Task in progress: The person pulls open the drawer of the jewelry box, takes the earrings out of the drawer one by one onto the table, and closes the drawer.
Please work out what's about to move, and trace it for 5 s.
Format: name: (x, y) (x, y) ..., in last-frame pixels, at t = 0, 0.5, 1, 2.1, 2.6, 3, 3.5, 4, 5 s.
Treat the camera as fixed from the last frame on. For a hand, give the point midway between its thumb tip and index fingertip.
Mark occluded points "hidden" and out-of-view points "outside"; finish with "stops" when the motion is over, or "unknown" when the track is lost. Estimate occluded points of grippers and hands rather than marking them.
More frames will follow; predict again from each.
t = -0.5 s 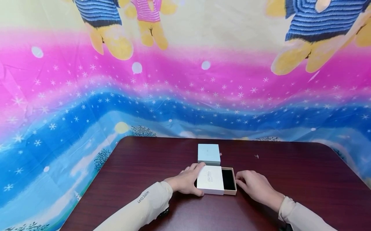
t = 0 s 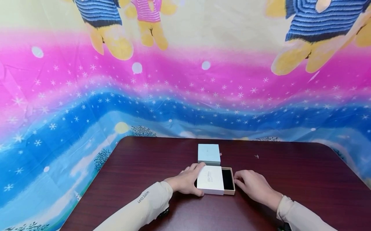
right hand: (236, 183) (235, 183) (233, 183) (229, 183) (228, 183) (226, 183) stops

